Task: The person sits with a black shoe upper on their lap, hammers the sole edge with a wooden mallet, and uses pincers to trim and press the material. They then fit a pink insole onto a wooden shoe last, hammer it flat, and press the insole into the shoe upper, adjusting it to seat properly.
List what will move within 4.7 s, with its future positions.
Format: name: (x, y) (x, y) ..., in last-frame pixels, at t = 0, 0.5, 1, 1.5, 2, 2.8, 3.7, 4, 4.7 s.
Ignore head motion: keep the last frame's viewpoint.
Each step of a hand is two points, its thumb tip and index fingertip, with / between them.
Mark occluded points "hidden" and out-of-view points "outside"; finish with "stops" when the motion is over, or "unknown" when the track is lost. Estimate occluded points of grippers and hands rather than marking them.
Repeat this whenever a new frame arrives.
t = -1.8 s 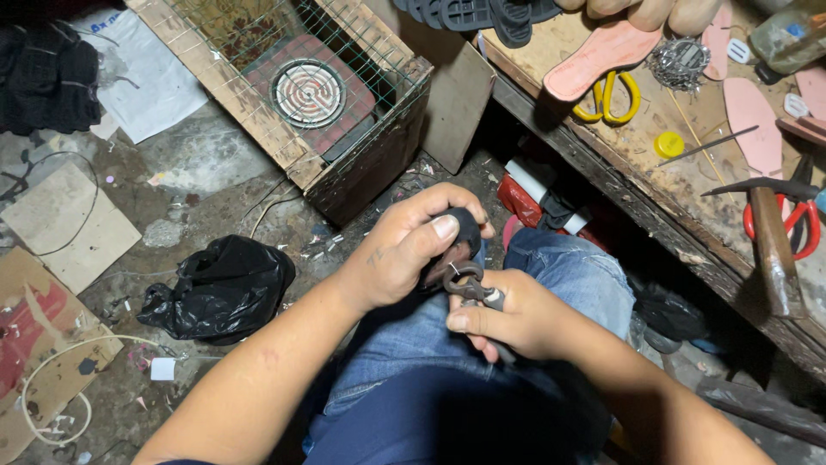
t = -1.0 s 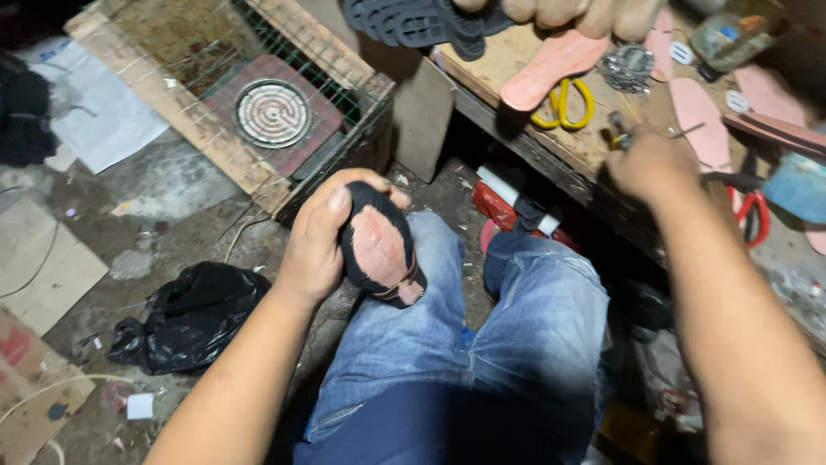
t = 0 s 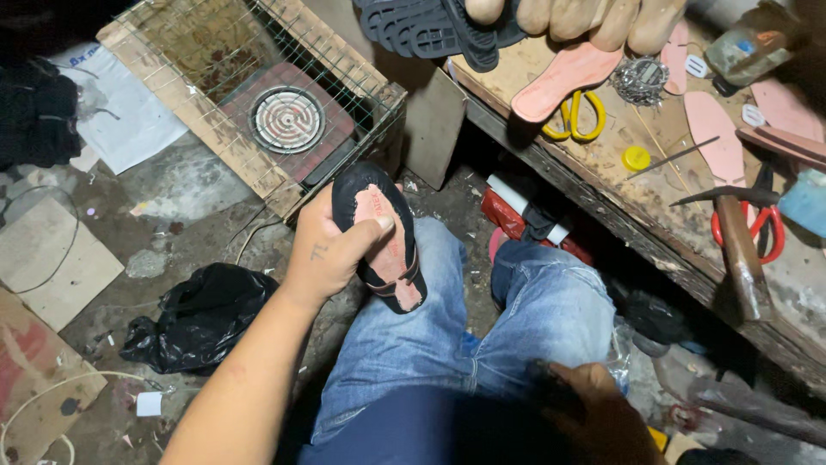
black strap shoe on a wooden last: (379, 238) (485, 308) (477, 284) (500, 285) (658, 271) outside outside stops
metal pincers: (549, 385) (546, 387) (544, 389) (544, 389) (544, 389) (544, 389) (543, 389) (618, 289) (694, 172)
left hand: (382, 221)/(387, 195) (443, 248)/(481, 191) (443, 240)/(507, 263) (498, 269)/(515, 248) (461, 263)/(464, 229) (434, 239)/(436, 229) stops
right hand: (551, 413)/(549, 360) (602, 383)/(525, 352) (528, 398)/(530, 352) (526, 427)/(544, 340) (706, 366)/(663, 303) outside (574, 425)/(596, 413) (646, 293)/(642, 301) (725, 179)/(740, 189)

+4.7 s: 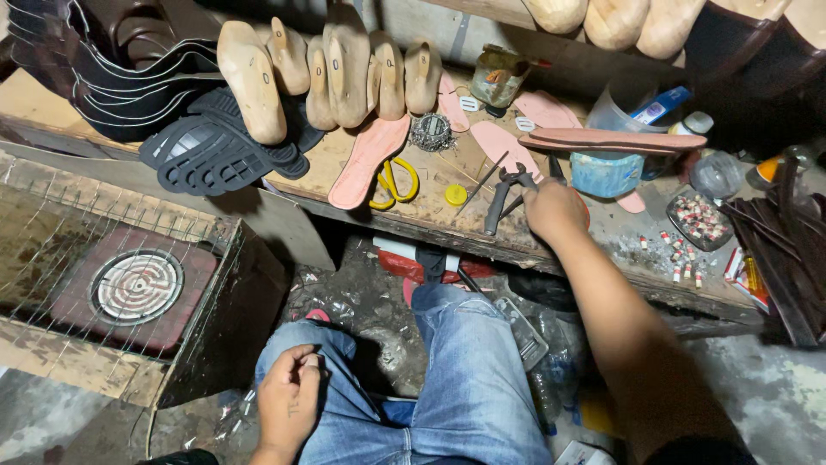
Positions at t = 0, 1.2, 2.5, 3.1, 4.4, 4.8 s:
bare wooden shoe last: (558, 13) (558, 13) outside (344, 313) outside outside
pink and brown insole: (617, 136) (617, 136) (617, 136) (617, 136) (457, 456) outside
left hand: (313, 360)/(313, 350) (311, 358)/(311, 348) (313, 357)/(311, 344) (362, 361)/(341, 314) (424, 423)/(414, 369) (408, 462)/(406, 377)
right hand: (527, 192)/(542, 193) (397, 274)/(401, 259) (528, 68)/(530, 8) (565, 241)/(588, 203) (456, 394)/(458, 354) (424, 414)/(425, 366)

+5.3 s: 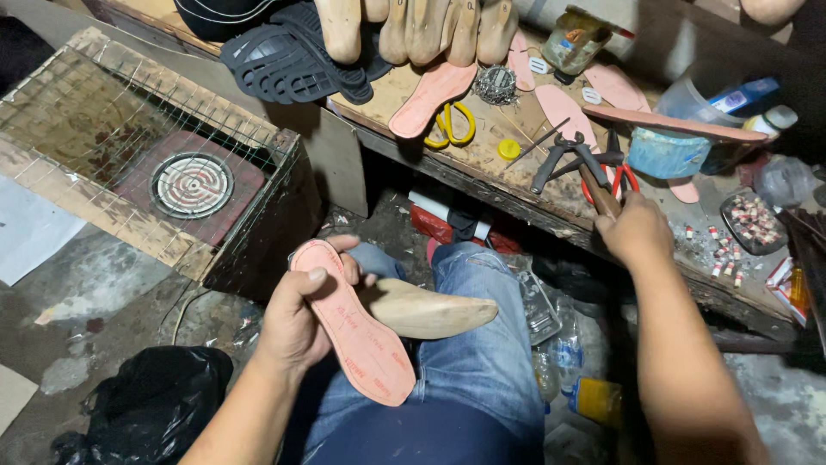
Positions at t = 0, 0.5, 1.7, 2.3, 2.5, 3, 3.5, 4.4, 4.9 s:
pink and brown insole: (348, 323) (380, 303) (395, 315) (393, 335) (394, 329) (390, 316) (395, 317) (369, 99) (306, 190)
wooden-handled cobbler's hammer: (601, 198) (662, 216) (581, 277) (584, 308) (566, 284) (524, 291) (527, 263) (547, 275) (513, 292)
left hand: (321, 271)/(355, 238) (357, 261)/(374, 256) (423, 312)/(429, 303) (425, 300)/(432, 294) (418, 289)/(427, 282) (409, 280)/(421, 273) (429, 297)/(437, 290) (316, 212)/(308, 192) (386, 253)/(385, 236)
right hand: (599, 216)/(623, 198) (673, 247)/(700, 231) (540, 280)/(528, 252) (545, 300)/(548, 262) (540, 293)/(534, 259) (500, 301)/(498, 286) (519, 272)/(509, 264) (531, 280)/(527, 267) (484, 304)/(489, 279)

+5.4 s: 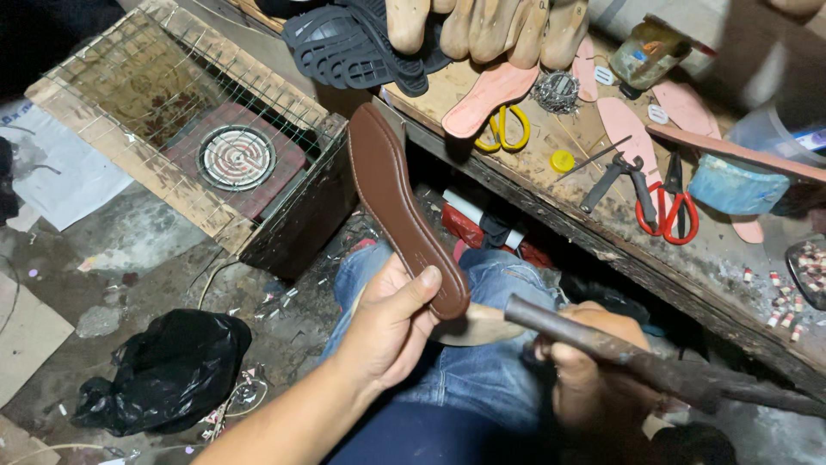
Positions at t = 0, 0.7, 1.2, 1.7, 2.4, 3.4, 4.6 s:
bare wooden shoe last: (472, 327) (472, 327) (472, 327) (472, 327) (457, 329) (418, 307) (445, 264)
pink and brown insole: (403, 213) (427, 216) (416, 225) (449, 256) (467, 312) (460, 293) (450, 292)
wooden-handled cobbler's hammer: (594, 346) (549, 323) (636, 243) (666, 203) (683, 237) stops
left hand: (433, 271)/(442, 254) (431, 264)/(444, 250) (452, 330)/(466, 293) (436, 342)/(453, 314) (432, 338)/(431, 275) (408, 319)/(417, 264) (371, 280)/(381, 262)
right hand: (552, 331)/(553, 312) (516, 329)/(519, 322) (606, 245)/(622, 229) (664, 210)/(677, 197) (473, 345)/(478, 285) (461, 329)/(461, 274) (540, 290)/(543, 277)

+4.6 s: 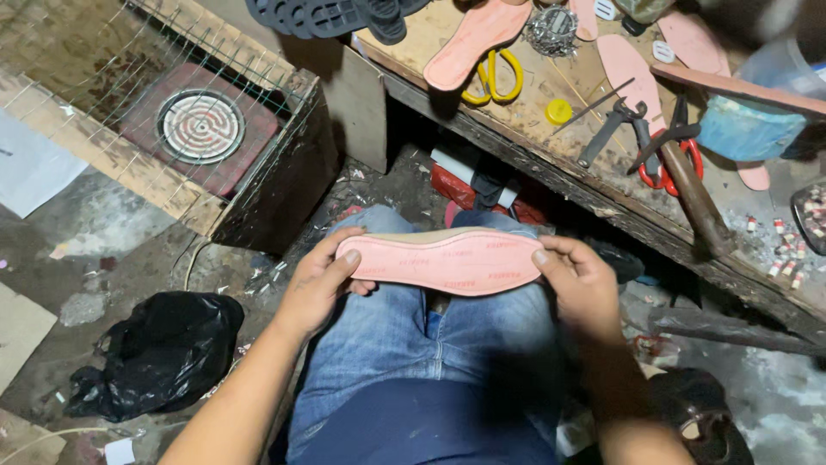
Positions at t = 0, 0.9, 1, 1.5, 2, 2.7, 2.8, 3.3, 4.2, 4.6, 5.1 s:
bare wooden shoe last: (432, 235) (437, 241) (435, 241) (441, 232) (447, 275) (378, 266) (380, 264) (401, 262) (435, 177) (421, 162) (423, 157)
pink and brown insole: (441, 262) (421, 279) (419, 279) (423, 269) (456, 255) (444, 253) (445, 253) (450, 254) (455, 239) (451, 232) (451, 229)
left hand: (354, 255)/(365, 234) (334, 271)/(343, 244) (333, 271)/(343, 244) (341, 258)/(350, 237) (393, 236)/(396, 227) (400, 277)/(397, 223) (399, 278)/(397, 224) (403, 284)/(406, 230) (398, 264)/(403, 219) (394, 258)/(400, 214) (394, 254)/(401, 210)
right hand: (538, 254)/(540, 239) (514, 292)/(516, 282) (513, 291)/(514, 283) (521, 275)/(525, 268) (514, 272)/(527, 235) (425, 278)/(430, 234) (426, 278)/(430, 234) (427, 285)/(434, 235) (521, 76)/(528, 62) (518, 58)/(525, 61) (519, 62)/(523, 59)

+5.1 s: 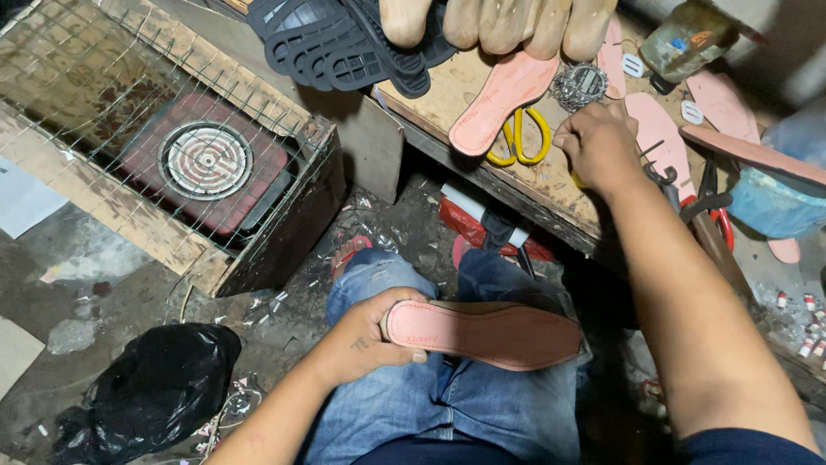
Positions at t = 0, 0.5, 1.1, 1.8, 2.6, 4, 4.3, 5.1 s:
bare wooden shoe last: (475, 307) (474, 316) (389, 369) (386, 370) (379, 363) (469, 348) (467, 345) (427, 384)
pink and brown insole: (483, 333) (479, 345) (507, 386) (504, 389) (506, 374) (480, 373) (478, 369) (472, 363)
wooden-handled cobbler's hammer: (714, 248) (714, 248) (714, 248) (714, 248) (714, 248) (724, 249) (612, 301) (499, 350)
small metal nail: hidden hidden (404, 367) (393, 375) (390, 357) (388, 351) (391, 347) hidden
left hand: (418, 360)/(426, 304) (416, 371)/(424, 313) (422, 409)/(424, 338) (415, 407)/(423, 342) (408, 397)/(418, 331) (412, 397)/(420, 339) (417, 396)/(423, 336) (411, 389)/(420, 329)
right hand: (557, 139)/(561, 136) (551, 197)/(546, 185) (414, 371)/(413, 363) (398, 382)/(400, 375) (389, 382)/(386, 368) (722, 300)/(751, 289) (587, 371)/(599, 346) (476, 428)/(486, 394)

